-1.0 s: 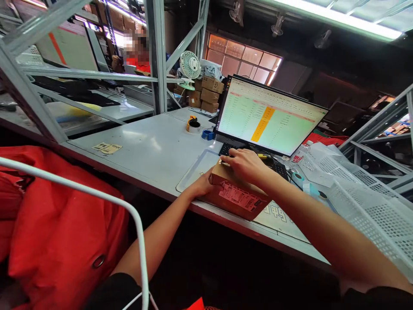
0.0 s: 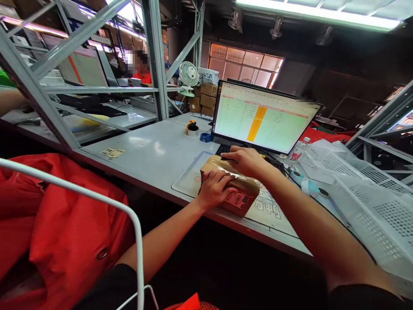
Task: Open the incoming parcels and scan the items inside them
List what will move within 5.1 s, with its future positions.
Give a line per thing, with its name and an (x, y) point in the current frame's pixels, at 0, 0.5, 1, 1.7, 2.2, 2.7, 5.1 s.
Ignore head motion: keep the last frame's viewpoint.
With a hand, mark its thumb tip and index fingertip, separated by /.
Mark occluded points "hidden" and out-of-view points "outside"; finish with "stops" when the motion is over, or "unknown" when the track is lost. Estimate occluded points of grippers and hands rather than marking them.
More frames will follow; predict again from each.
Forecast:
yellow and black utility knife: (258, 156) (249, 158) (318, 179) (275, 208) stops
pink and pale blue beauty product box: hidden hidden hidden hidden (245, 170) (245, 170) (234, 167)
left hand: (238, 188)/(234, 178) (236, 187)/(233, 180) (238, 189)/(234, 179) (236, 186)/(233, 179) (241, 182)/(230, 170) (223, 177)/(233, 175) (210, 170)/(222, 164)
right hand: (232, 160)/(222, 156) (222, 165)/(217, 164) (276, 184)/(263, 185) (238, 170)/(239, 168) (239, 154)/(250, 167) (241, 156)/(251, 168) (296, 195)/(301, 188)

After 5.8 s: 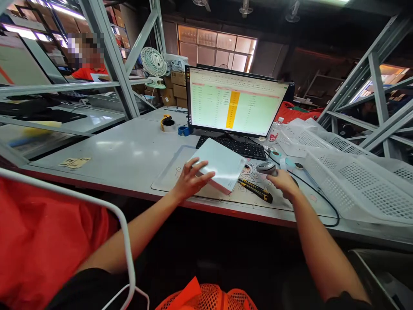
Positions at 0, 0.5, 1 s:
pink and pale blue beauty product box: (218, 165) (217, 167) (185, 158)
left hand: (207, 177)/(210, 172) (201, 178)/(210, 178) (181, 169)/(169, 160)
right hand: (265, 175)/(268, 174) (273, 174)/(275, 165) unknown

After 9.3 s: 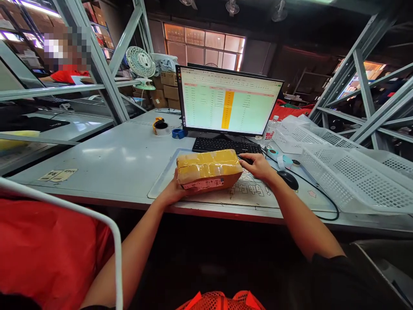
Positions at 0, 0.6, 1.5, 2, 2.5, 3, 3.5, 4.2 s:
yellow and black utility knife: (246, 160) (254, 179) (234, 168) (231, 174) (200, 159) (248, 173) hidden hidden
cardboard parcel with yellow tape: (208, 171) (213, 180) (207, 178) (199, 176) (182, 177) (191, 177) (196, 181) (194, 182)
left hand: (198, 188)/(193, 173) (199, 191)/(191, 170) (209, 188)/(213, 159) (198, 187)/(190, 156) (169, 192)/(157, 159) (167, 190)/(164, 170) (186, 186)/(174, 156) (196, 182)/(198, 180)
right hand: (239, 161)/(236, 157) (245, 182)/(241, 174) (242, 172)/(236, 156) (240, 187)/(228, 170) (205, 166)/(187, 156) (252, 182)/(243, 174) (207, 164)/(201, 160) (204, 168)/(204, 163)

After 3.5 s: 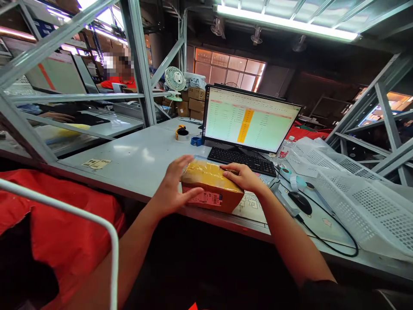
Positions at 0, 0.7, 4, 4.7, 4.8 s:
left hand: (204, 187)/(198, 159) (213, 186)/(215, 185) (232, 179)/(241, 180) (232, 181)/(221, 166) (236, 182)/(225, 167)
right hand: (224, 171)/(219, 167) (221, 175)/(221, 170) (389, 247)/(389, 238) (276, 192)/(280, 193) (278, 196)/(282, 197)

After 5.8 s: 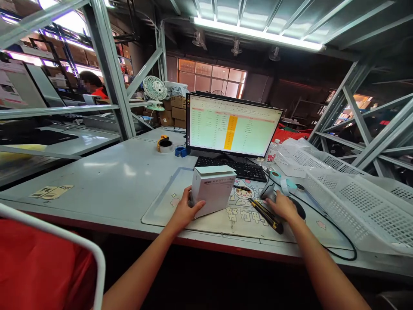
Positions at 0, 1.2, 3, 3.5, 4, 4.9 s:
grey handheld barcode scanner: (269, 191) hidden (276, 199) hidden hidden (276, 191)
white product box: (213, 189) (247, 192) hidden hidden hidden hidden
black plastic-wrapped parcel: hidden hidden hidden hidden (144, 188) (191, 186)
right hand: (268, 196)/(273, 193) (260, 205)/(262, 183) (288, 201)/(291, 196) unknown

